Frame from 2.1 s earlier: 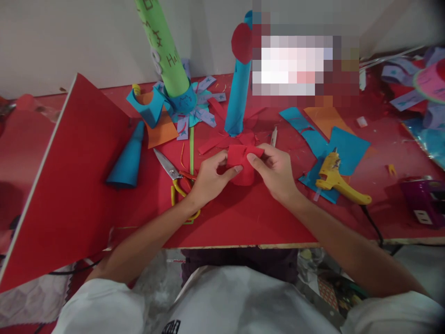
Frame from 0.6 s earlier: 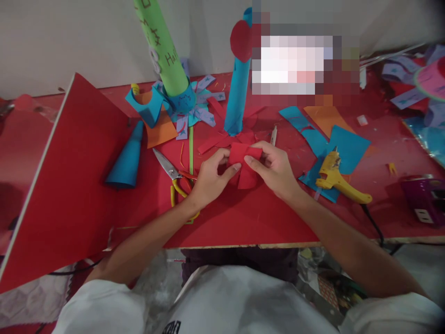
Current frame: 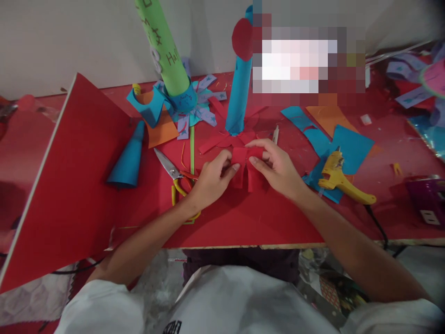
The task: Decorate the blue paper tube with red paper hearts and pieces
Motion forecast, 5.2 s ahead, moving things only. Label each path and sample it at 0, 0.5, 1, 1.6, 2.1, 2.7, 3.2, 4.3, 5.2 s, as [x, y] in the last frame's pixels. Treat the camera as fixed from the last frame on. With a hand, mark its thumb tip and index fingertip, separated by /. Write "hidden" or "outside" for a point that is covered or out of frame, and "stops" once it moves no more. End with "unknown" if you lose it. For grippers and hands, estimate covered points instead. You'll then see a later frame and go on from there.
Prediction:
folded red paper piece: [247, 168] [244, 159] [247, 166] [247, 169] [246, 172] [242, 180] stops
left hand: [238, 164]/[228, 169] [228, 148]/[221, 153] [240, 164]/[232, 165] [234, 165]/[242, 147] [232, 165]/[239, 147] [233, 170]/[234, 167] [236, 194]/[235, 186] [227, 198]/[236, 186] [224, 201]/[238, 190]
right hand: [249, 157]/[247, 149] [265, 148]/[264, 134] [251, 159]/[251, 144] [246, 166]/[242, 149] [253, 167]/[244, 159] [248, 196]/[246, 181] [253, 194]/[248, 183] [255, 201]/[242, 184] [255, 203]/[244, 187]

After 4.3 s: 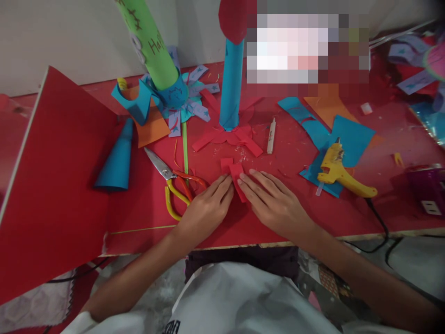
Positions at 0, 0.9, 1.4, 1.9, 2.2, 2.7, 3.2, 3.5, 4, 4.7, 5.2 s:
left hand: [223, 198]/[232, 185] [220, 201]/[235, 189] [223, 204]/[236, 192] [228, 206]/[236, 192] [230, 211]/[236, 194] [221, 208]/[235, 196] [221, 207]/[236, 194] [221, 207]/[235, 193] [224, 209]/[238, 195] [236, 214]/[235, 203] [236, 215]/[236, 200]
right hand: [253, 199]/[238, 183] [253, 201]/[240, 185] [256, 202]/[240, 186] [249, 217]/[240, 186] [248, 220]/[241, 186] [248, 219]/[241, 185] [250, 219]/[240, 187] [250, 219]/[240, 187] [250, 219]/[240, 189] [240, 201]/[235, 177] [244, 187]/[232, 172]

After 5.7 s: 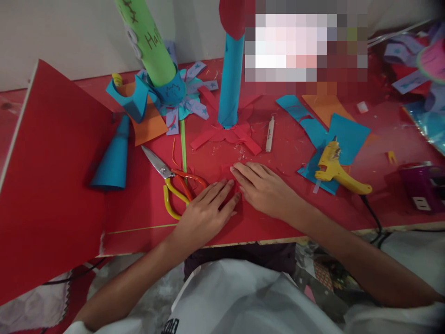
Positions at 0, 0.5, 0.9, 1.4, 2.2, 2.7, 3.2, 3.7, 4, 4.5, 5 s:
left hand: [232, 209]/[236, 195] [226, 202]/[234, 193] [226, 202]/[235, 193] [225, 202]/[235, 193] [225, 202]/[235, 192] [228, 203]/[236, 192] [234, 205]/[240, 192] stops

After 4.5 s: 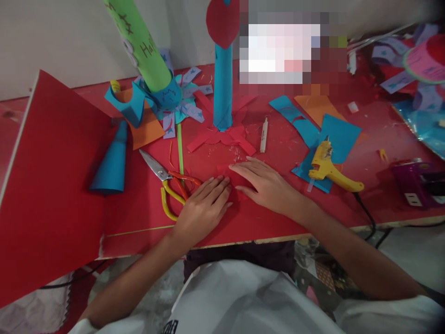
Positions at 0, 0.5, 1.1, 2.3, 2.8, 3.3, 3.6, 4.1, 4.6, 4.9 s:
yellow hot glue gun: [327, 167] [327, 167] [327, 167] [327, 165] [372, 159] [308, 177] [270, 188] [254, 186] [261, 185] [262, 186]
left hand: [230, 202]/[231, 189] [230, 202]/[230, 191] [225, 201]/[233, 192] [237, 209]/[238, 192] stops
right hand: [239, 184]/[227, 169] [238, 185]/[226, 169] [249, 181]/[227, 172] [336, 181]/[334, 163] [349, 171]/[359, 162] unknown

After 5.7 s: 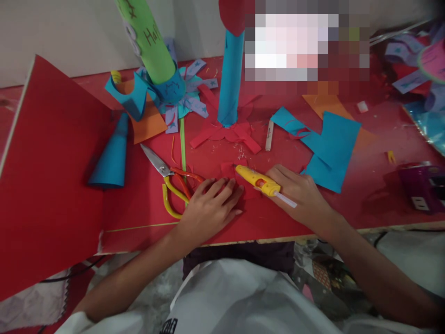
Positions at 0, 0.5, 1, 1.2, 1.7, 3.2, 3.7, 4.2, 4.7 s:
yellow hot glue gun: [260, 182] [261, 184] [261, 183] [262, 186] [263, 190] [263, 193] stops
left hand: [239, 209]/[241, 189] [239, 208]/[241, 189] [238, 208]/[241, 189] [239, 208]/[242, 189] [239, 207]/[242, 189] [239, 212]/[237, 196] stops
right hand: [266, 185]/[269, 189] [267, 187]/[271, 192] [267, 188]/[272, 191] [269, 189]/[273, 194] [273, 193]/[273, 198] [274, 198]/[273, 201] stops

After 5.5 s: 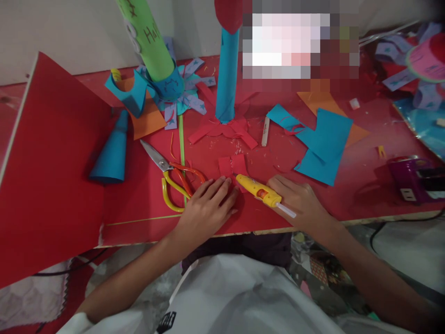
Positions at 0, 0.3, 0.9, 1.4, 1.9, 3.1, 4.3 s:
yellow hot glue gun: [261, 191] [261, 192] [263, 196] [265, 199] [265, 199] [326, 167] [326, 167]
left hand: [234, 207]/[236, 191] [234, 207]/[236, 191] [231, 206]/[236, 193] [231, 206]/[236, 193] [232, 205]/[235, 193] [235, 209]/[236, 192] [225, 184]/[225, 174]
right hand: [271, 195]/[270, 199] [272, 196]/[271, 201] [271, 199]/[273, 204] [273, 202]/[275, 208] [275, 202]/[273, 208] [269, 179]/[262, 150] [242, 183]/[234, 165]

